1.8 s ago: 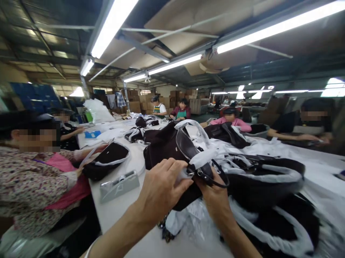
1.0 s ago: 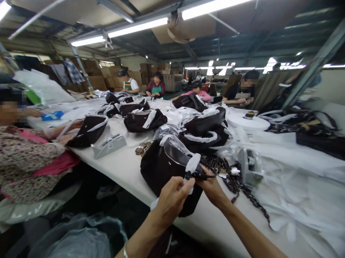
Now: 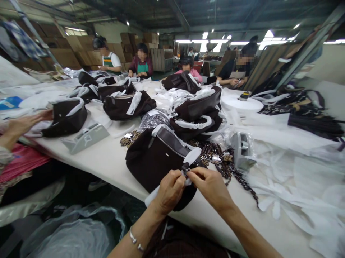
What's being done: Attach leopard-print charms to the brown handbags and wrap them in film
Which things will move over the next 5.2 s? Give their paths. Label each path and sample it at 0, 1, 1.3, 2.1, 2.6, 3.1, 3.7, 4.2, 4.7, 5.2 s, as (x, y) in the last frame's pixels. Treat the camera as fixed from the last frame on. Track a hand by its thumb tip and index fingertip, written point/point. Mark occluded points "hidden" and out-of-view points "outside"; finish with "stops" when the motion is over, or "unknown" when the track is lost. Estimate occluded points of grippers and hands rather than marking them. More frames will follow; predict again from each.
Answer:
dark brown handbag with white-wrapped strap: (160, 165) (159, 161) (158, 160) (158, 162) (162, 164) (158, 163) (162, 153) (162, 163) stops
leopard-print charm with braided cord: (245, 186) (245, 186) (245, 186) (245, 186) (245, 186) hidden hidden (249, 180) (248, 182) (244, 182)
left hand: (182, 181)/(186, 179) (187, 174)/(190, 178) (188, 178)/(187, 180) (185, 177)/(183, 178) (185, 175)/(188, 174) (187, 172)/(186, 174) (190, 168)/(185, 163) (233, 191)/(240, 187) (242, 187)/(242, 191) (245, 189)/(241, 188)
right hand: (190, 173)/(189, 177) (193, 168)/(194, 175) (193, 167)/(195, 176) (195, 167)/(193, 173) (194, 166)/(193, 172) (243, 183)/(238, 185) (242, 182)/(241, 181) (243, 172)/(244, 178) (247, 189)/(243, 195) (246, 190)/(238, 186)

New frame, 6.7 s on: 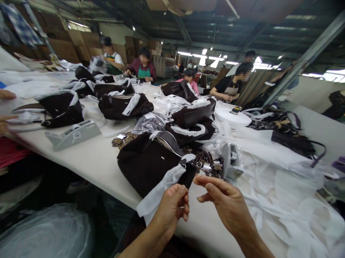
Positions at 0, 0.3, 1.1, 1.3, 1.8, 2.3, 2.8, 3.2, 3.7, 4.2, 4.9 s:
left hand: (187, 185)/(187, 194) (189, 186)/(188, 195) (185, 167)/(181, 162) (182, 170)/(183, 167) (182, 168)/(181, 167) (180, 168)/(178, 168) (178, 168)/(177, 170) (177, 168)/(178, 173) (178, 168)/(180, 172) (183, 169)/(179, 173) (176, 178)/(176, 174)
right hand: (206, 185)/(201, 179) (206, 180)/(201, 173) (199, 172)/(197, 172) (202, 174)/(200, 176) (191, 165)/(189, 170) (186, 162)/(185, 168) (185, 164)/(183, 169) (185, 165)/(184, 164) (184, 168)/(181, 166) (187, 168)/(186, 169) (183, 174)/(180, 174)

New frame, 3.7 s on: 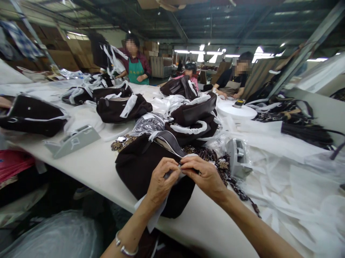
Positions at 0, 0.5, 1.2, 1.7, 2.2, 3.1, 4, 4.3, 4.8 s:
left hand: (178, 170)/(180, 174) (184, 171)/(180, 175) (177, 181)/(176, 177) (176, 184)/(174, 177) (178, 183)/(176, 178) (176, 184)/(174, 177) (176, 185)/(175, 178) (176, 184)/(174, 179) (172, 176)/(174, 180)
right hand: (184, 170)/(181, 168) (188, 170)/(186, 171) (184, 177)/(180, 177) (177, 183)/(174, 184) (175, 178)/(175, 181) (180, 183)/(178, 187) (183, 181)/(180, 186) (183, 181)/(180, 187) (181, 182)/(176, 185)

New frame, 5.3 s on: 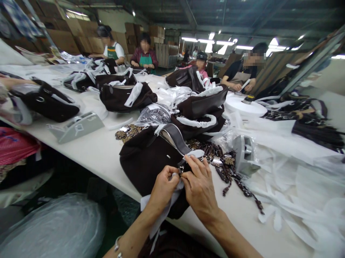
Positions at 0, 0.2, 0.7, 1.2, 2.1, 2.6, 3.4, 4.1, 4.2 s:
left hand: (178, 175)/(179, 173) (178, 177)/(179, 173) (176, 176)/(179, 175) (175, 178)/(179, 179) (178, 176)/(180, 177) (180, 183)/(179, 184) (185, 196)/(187, 193) (181, 193)/(181, 188) (181, 193)/(181, 188)
right hand: (185, 175)/(182, 179) (185, 174)/(183, 178) (185, 175)/(185, 177) (183, 178)/(184, 180) (184, 176)/(181, 177) (189, 186)/(187, 188) (191, 185)/(190, 186) (188, 190)/(189, 197) (188, 190)/(189, 197)

